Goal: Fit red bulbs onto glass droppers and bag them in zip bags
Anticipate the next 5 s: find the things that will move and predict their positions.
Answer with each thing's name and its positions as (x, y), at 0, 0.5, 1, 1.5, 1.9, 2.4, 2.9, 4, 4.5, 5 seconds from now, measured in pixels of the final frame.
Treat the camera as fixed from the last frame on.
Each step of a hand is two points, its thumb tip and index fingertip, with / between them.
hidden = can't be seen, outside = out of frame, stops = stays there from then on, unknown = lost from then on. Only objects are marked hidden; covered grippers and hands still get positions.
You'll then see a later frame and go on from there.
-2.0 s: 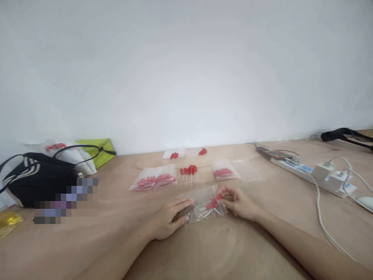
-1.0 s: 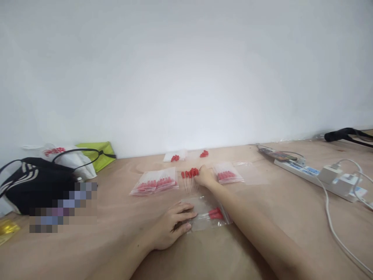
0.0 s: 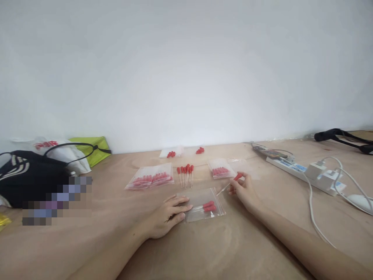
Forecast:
glass dropper with red bulb: (231, 184) (231, 184) (219, 191) (210, 200) hidden hidden hidden hidden hidden hidden
glass dropper with red bulb: (192, 174) (192, 174) (192, 174) (192, 174) (192, 174) (192, 174) (208, 166) (206, 197) hidden hidden
glass dropper with red bulb: hidden hidden hidden hidden hidden hidden (190, 175) (190, 175) (190, 175) (203, 177)
left hand: (184, 216)/(194, 208) (184, 217)/(193, 209) (185, 217)/(193, 202) (185, 218)/(191, 202) (184, 218)/(194, 206) (184, 219)/(194, 210) (184, 219)/(194, 210) (183, 217)/(191, 200) (184, 218)/(194, 207) (184, 219)/(194, 208)
right hand: (230, 180)/(237, 174) (230, 180)/(237, 175) (220, 188)/(224, 189) (212, 199)/(211, 198) (214, 191)/(217, 199) (193, 174)/(193, 173) (208, 168)/(211, 156) (212, 196)/(210, 199) (213, 182)/(211, 183) (185, 167)/(190, 166)

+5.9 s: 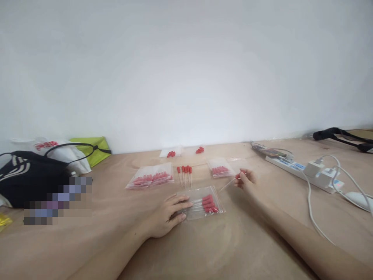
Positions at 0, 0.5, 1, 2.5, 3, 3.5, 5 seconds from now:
clear zip bag: (203, 203) (202, 202) (201, 201) (208, 172) stops
clear zip bag: (245, 166) (245, 166) (245, 166) (245, 166) (242, 168) hidden (196, 207)
glass dropper with red bulb: (231, 182) (212, 189) (202, 195) hidden hidden hidden hidden
glass dropper with red bulb: (191, 175) (191, 175) (191, 175) (191, 175) (191, 175) (191, 175) (205, 169)
left hand: (184, 216)/(193, 205) (184, 216)/(193, 203) (184, 218)/(194, 203) (183, 213)/(188, 197) (183, 213)/(188, 199) (182, 211)/(187, 194) (182, 221)/(190, 212)
right hand: (240, 172)/(241, 171) (221, 181)/(225, 182) (207, 191)/(207, 193) (211, 169)/(216, 170) (243, 169)/(249, 169) unknown

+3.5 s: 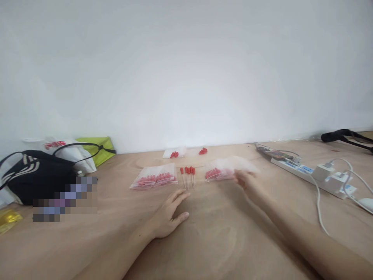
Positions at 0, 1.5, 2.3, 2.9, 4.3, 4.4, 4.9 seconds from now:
glass dropper with red bulb: (194, 176) (208, 170) (212, 196) (211, 201) (206, 211) stops
glass dropper with red bulb: hidden (194, 176) (194, 176) (194, 176) (194, 176) (193, 176) (231, 177)
left hand: (186, 212)/(190, 195) (186, 222)/(194, 213) (186, 221)/(192, 201) (188, 221)/(195, 201) (187, 217)/(195, 210) (187, 218)/(195, 210) (187, 221)/(195, 207)

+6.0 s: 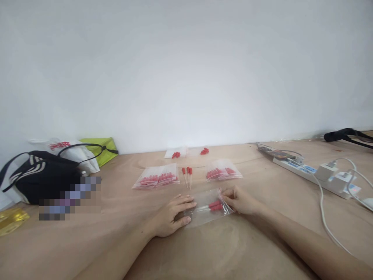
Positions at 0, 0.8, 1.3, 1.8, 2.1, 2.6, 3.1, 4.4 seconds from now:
clear zip bag: (208, 207) (202, 213) (207, 210) stops
glass dropper with red bulb: (191, 177) (188, 173) (199, 172) (206, 172) (234, 176) (222, 191) (210, 202) hidden
glass dropper with red bulb: (188, 176) (193, 173) (197, 171) (199, 174) (199, 174) (199, 174) (199, 174) (239, 183)
glass dropper with red bulb: (185, 177) (182, 174) (194, 172) (197, 174) stops
right hand: (219, 198)/(224, 211) (183, 176)/(188, 173) (196, 173)/(198, 171) (206, 165)/(206, 160) (234, 166)/(234, 164) (229, 182)/(233, 183) (217, 195)/(223, 205) (238, 178)/(244, 171)

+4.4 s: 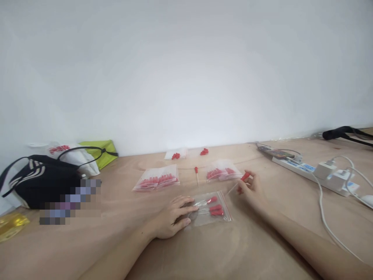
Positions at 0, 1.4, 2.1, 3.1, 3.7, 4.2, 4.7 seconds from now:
glass dropper with red bulb: (239, 183) (211, 200) hidden hidden hidden hidden hidden
glass dropper with red bulb: (197, 175) (197, 175) (195, 172) (235, 189) (220, 198) hidden hidden
right hand: (238, 178)/(244, 170) (223, 200)/(226, 199) (197, 173)/(196, 171) (231, 185)/(238, 180) (222, 200)/(224, 199) (224, 194)/(224, 192) (220, 198)/(224, 202)

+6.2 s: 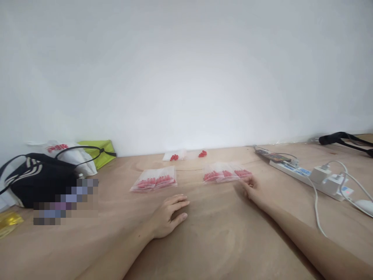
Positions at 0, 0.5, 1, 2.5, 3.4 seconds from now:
left hand: (185, 216)/(190, 204) (187, 215)/(190, 200) (187, 215)/(190, 200) (177, 216)/(183, 207) (136, 193)/(137, 186)

